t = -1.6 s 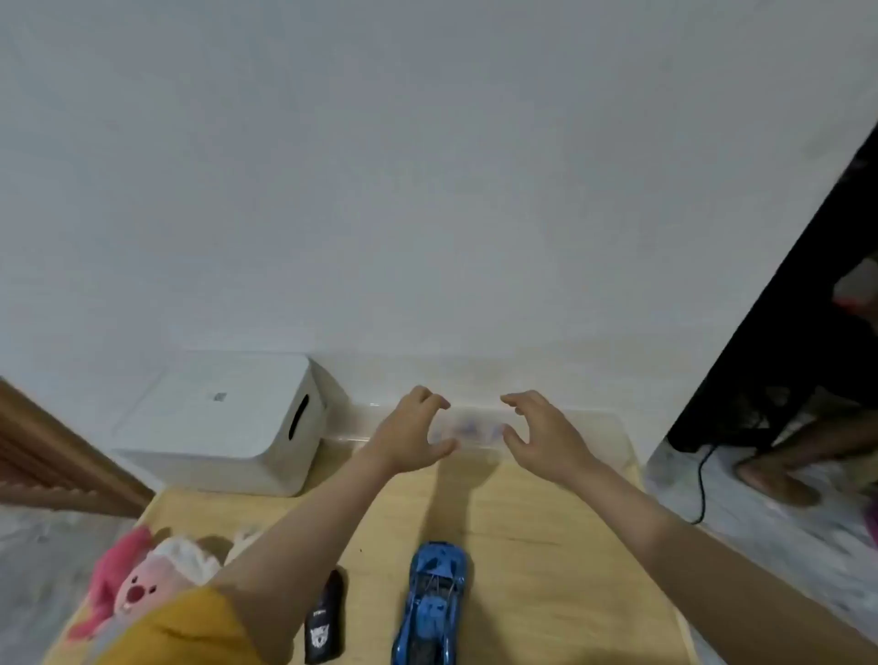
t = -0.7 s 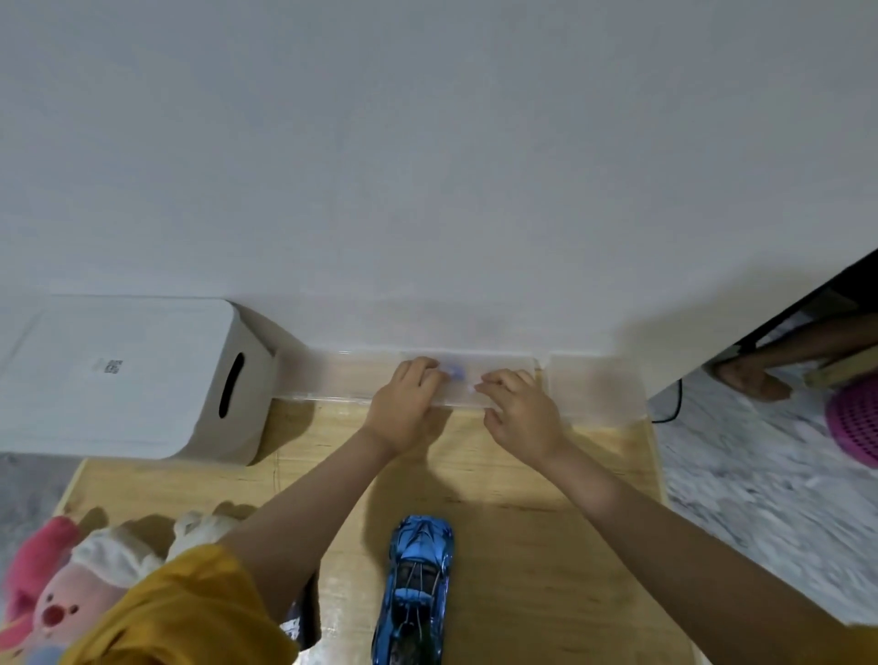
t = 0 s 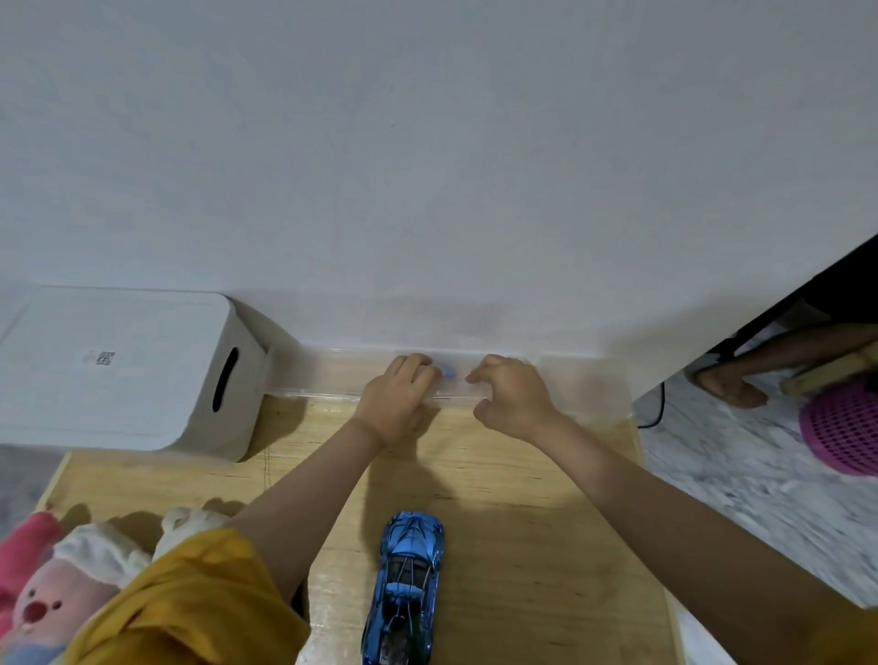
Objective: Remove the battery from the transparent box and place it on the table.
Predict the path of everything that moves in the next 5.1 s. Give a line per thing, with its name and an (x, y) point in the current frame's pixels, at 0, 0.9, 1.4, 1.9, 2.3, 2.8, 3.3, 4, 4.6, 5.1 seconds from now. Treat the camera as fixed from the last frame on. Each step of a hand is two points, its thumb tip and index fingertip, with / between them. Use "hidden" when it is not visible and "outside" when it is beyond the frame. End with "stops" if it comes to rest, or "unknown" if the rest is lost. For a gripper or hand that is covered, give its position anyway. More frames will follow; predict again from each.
bunch of blue and white batteries: (449, 373) (449, 373) (425, 398) (410, 391) (413, 393) (430, 400) (468, 429) (485, 456) (503, 463) (503, 463)
left hand: (421, 414)/(434, 378) (422, 413)/(417, 333) (423, 406)/(417, 331) (423, 406)/(418, 330) (424, 404)/(416, 331) (425, 404)/(418, 326) (424, 408)/(416, 333) (422, 410)/(415, 337) (416, 417)/(415, 340) (402, 413)/(429, 372)
right hand: (484, 402)/(465, 376) (476, 350)/(481, 355) (441, 391)/(441, 396) (443, 388)/(444, 399) (431, 388)/(418, 381) (428, 394)/(441, 410) (459, 427)/(473, 426) (481, 466)/(496, 451) (519, 379)/(522, 366) (523, 388)/(497, 369)

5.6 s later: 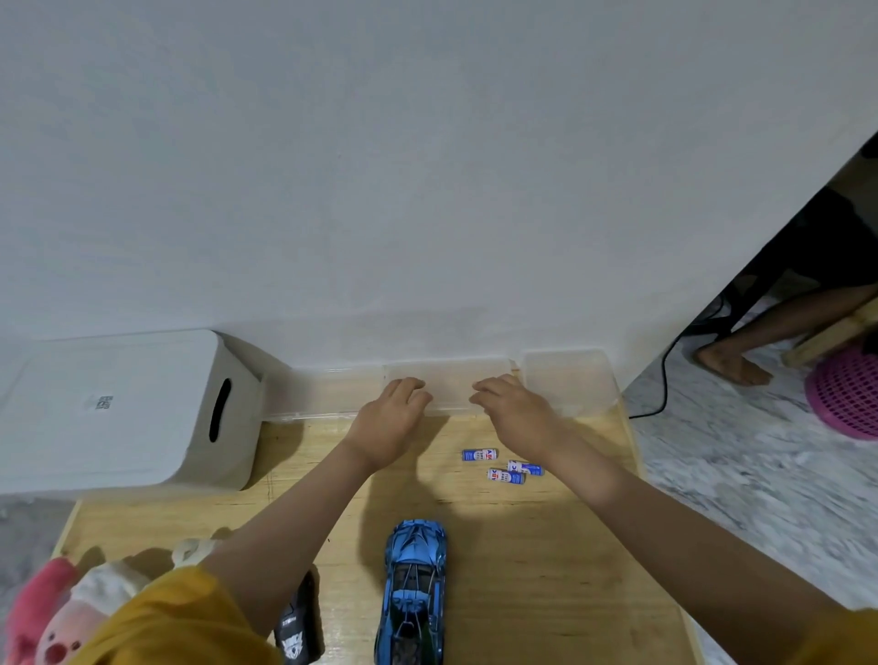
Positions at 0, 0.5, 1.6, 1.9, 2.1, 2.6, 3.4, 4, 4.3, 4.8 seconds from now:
small black screwdriver: hidden hidden hidden hidden (336, 412) (336, 412) (338, 411) (354, 397) (384, 441) (468, 558)
shallow transparent lidded box: (321, 392) (321, 392) (321, 392) (312, 393) (306, 390) (309, 389) (316, 388) (323, 390) (325, 397) (323, 410)
left hand: (405, 432)/(420, 405) (401, 433)/(420, 410) (303, 424)/(315, 394) (297, 428)/(313, 393) (290, 409)/(298, 366) (316, 415)/(286, 353) (312, 418)/(282, 346) (310, 413)/(275, 349) (316, 429)/(288, 365) (449, 600)/(416, 519)
right hand: (502, 408)/(474, 396) (510, 415)/(475, 398) (397, 436)/(380, 409) (355, 405)/(352, 393) (344, 392)/(345, 379) (341, 356)/(362, 363) (358, 406)/(348, 409) (367, 407)/(360, 396) (397, 449)/(391, 437) (472, 564)/(469, 550)

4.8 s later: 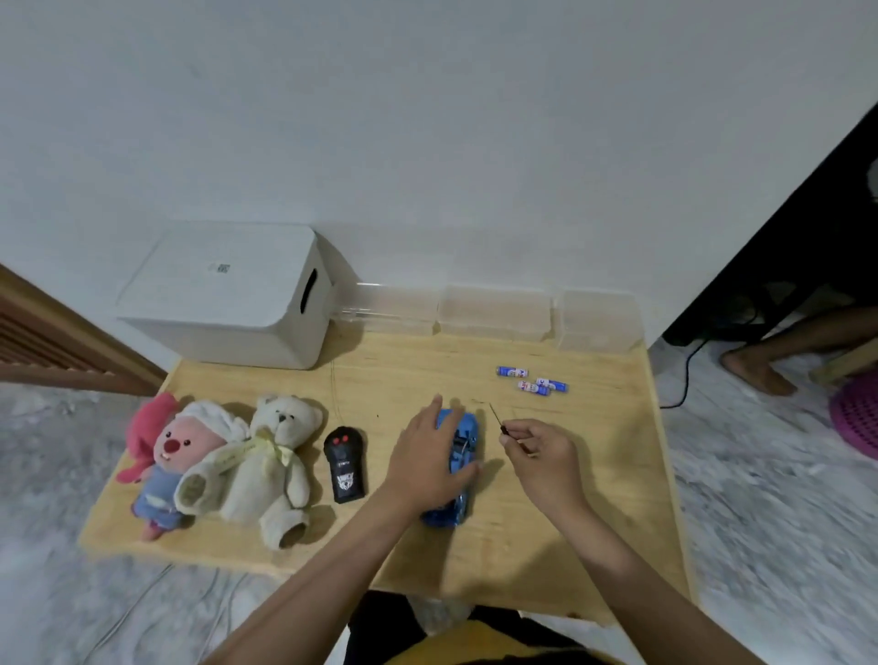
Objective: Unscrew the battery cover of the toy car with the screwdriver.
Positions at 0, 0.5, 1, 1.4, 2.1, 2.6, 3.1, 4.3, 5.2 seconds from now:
blue toy car: (456, 463) (458, 448) (478, 442) (483, 438) (482, 439) (487, 440) (488, 430) (517, 369) (511, 365)
small black screwdriver: (502, 426) (529, 460) (506, 432) (506, 424) (517, 427) (529, 415) (525, 407) (581, 333) (569, 339)
black battery cover: hidden hidden hidden (488, 433) (485, 438) (491, 441) (494, 430) (527, 362) (523, 363)
left hand: (482, 460)/(460, 399) (481, 483)/(469, 416) (494, 458)/(467, 398) (472, 449)/(481, 392) (493, 457)/(470, 420) (509, 466)/(477, 417) (522, 460)/(480, 405) (550, 390)/(512, 339) (549, 388)/(510, 339)
right hand: (503, 437)/(502, 426) (527, 471)/(526, 459) (497, 439)/(495, 440) (501, 434)/(505, 431) (511, 432)/(516, 430) (522, 417)/(529, 414) (517, 410)/(518, 396) (585, 330)/(578, 323) (573, 336)/(559, 331)

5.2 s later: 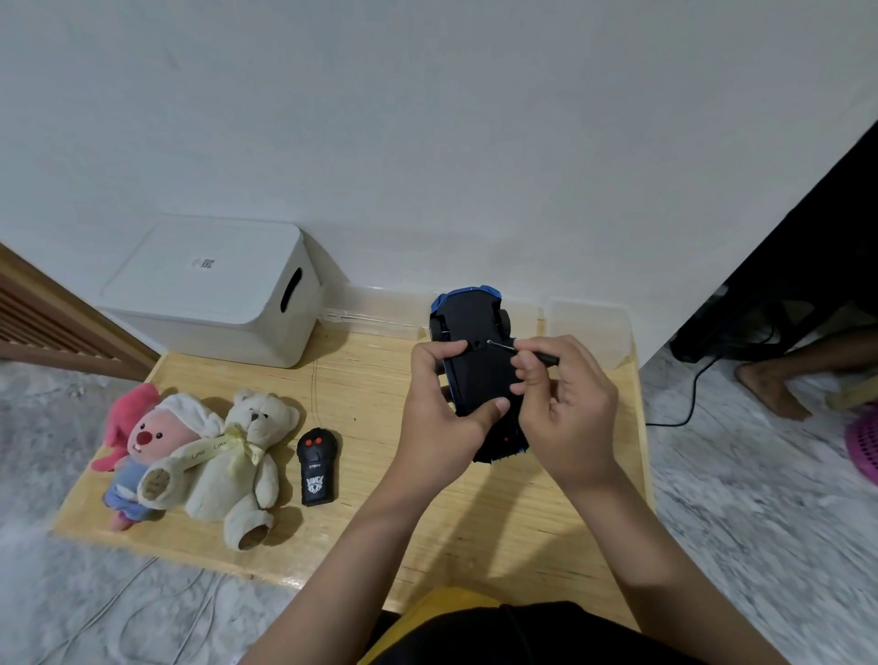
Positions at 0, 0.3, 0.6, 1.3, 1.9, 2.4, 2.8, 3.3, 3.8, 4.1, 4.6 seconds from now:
blue toy car: (479, 374) (483, 371) (485, 367) (478, 369) (475, 372) (473, 374) (468, 376) (456, 410) (447, 448) (455, 454) (460, 454)
small black screwdriver: (523, 352) (521, 331) (509, 319) (496, 325) (489, 332) (491, 329) (490, 332) (528, 393) (542, 463) (541, 466) (538, 472)
black battery cover: (480, 374) (484, 369) (482, 363) (473, 367) (468, 374) (465, 374) (462, 375) (451, 408) (446, 450) (456, 457) (461, 461)
left hand: (508, 401)/(467, 348) (504, 398)/(470, 342) (504, 392)/(471, 337) (490, 391)/(461, 339) (483, 396)/(460, 346) (481, 396)/(458, 348) (479, 397)/(454, 349) (468, 426)/(439, 383) (457, 465)/(432, 422) (463, 472)/(443, 428) (469, 476)/(454, 424)
right hand: (531, 349)/(519, 343) (522, 322)/(517, 302) (520, 318)/(535, 299) (515, 322)/(527, 304) (507, 319)/(526, 309) (511, 325)/(519, 305) (515, 329)/(523, 309) (540, 399)/(554, 402) (539, 462)/(538, 457) (527, 439)/(529, 428) (474, 443)/(479, 430)

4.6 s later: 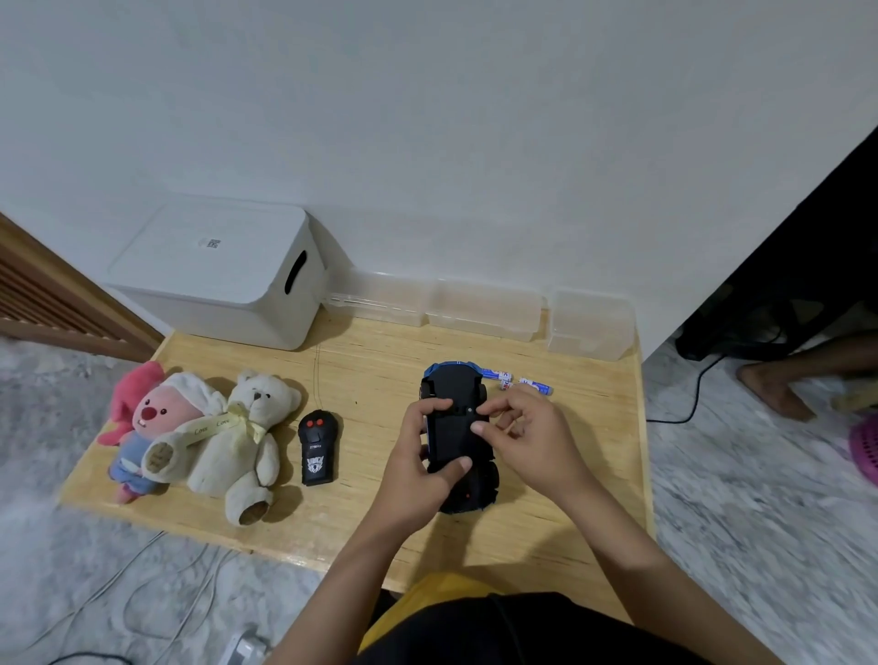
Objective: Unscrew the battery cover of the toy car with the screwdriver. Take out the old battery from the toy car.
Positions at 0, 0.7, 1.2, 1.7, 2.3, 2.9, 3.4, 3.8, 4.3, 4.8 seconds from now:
blue toy car: (458, 436) (424, 444) (429, 467) (431, 467) (444, 455) (437, 444) (437, 435) (428, 433) (430, 440) (443, 462)
bunch of blue and white batteries: hidden (424, 445) (428, 467) (431, 467) (447, 458) (440, 445) (442, 445) (447, 446) (452, 447) (475, 451)
black battery cover: (458, 437) (519, 474) (528, 505) (521, 511) stops
left hand: (467, 459)/(453, 407) (434, 470)/(417, 409) (437, 493)/(423, 432) (440, 495)/(421, 431) (474, 519)/(433, 423) (468, 504)/(425, 413) (463, 496)/(421, 404) (462, 493)/(415, 407) (465, 503)/(416, 415) (465, 515)/(433, 418)
right hand: (473, 426)/(478, 414) (530, 469)/(537, 462) (537, 497)/(540, 492) (524, 482)/(525, 473) (467, 447)/(460, 431) (441, 424)/(454, 425) (472, 428)/(458, 443) (464, 440)/(457, 435) (441, 434)/(457, 436) (443, 452)/(453, 456)

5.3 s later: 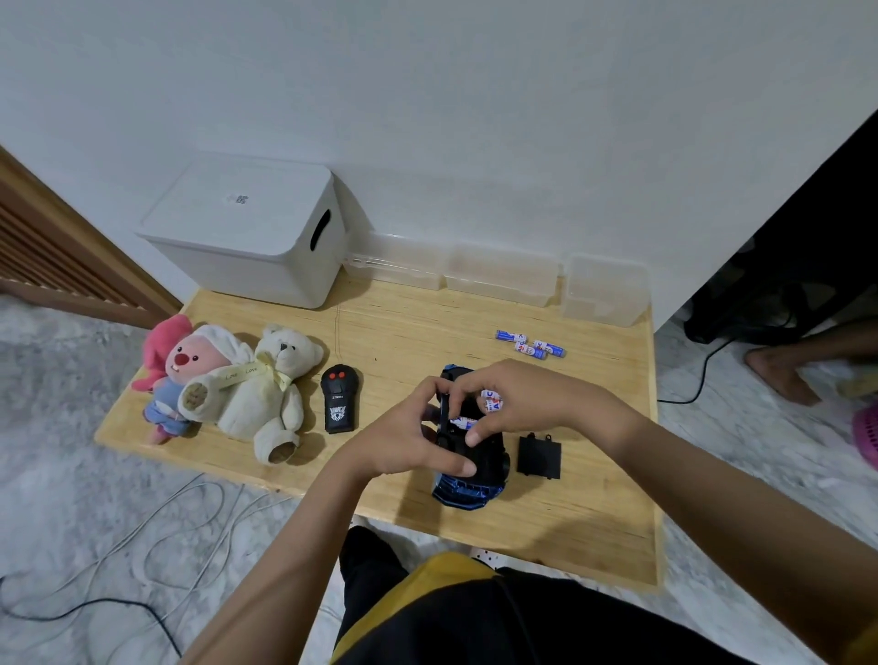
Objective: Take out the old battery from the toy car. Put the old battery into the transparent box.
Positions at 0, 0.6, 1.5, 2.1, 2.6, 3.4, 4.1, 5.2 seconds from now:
blue toy car: (469, 439) (467, 458) (460, 418) (459, 440) stops
bunch of blue and white batteries: (487, 404) (476, 420) (529, 407) (616, 342) (641, 320) (640, 324) (643, 320) (656, 267)
left hand: (470, 470)/(464, 404) (468, 486)/(467, 415) (456, 459)/(457, 391) (531, 361)/(517, 311) (594, 312)/(598, 266) (596, 306)/(599, 273) (589, 309)/(600, 271) (597, 327)/(585, 226)
right hand: (461, 439)/(450, 416) (462, 460)/(462, 427) (517, 376)/(504, 377) (581, 329)/(589, 325) (612, 314)/(620, 282) (615, 315)/(623, 286) (615, 312)/(620, 284) (622, 249)/(642, 263)

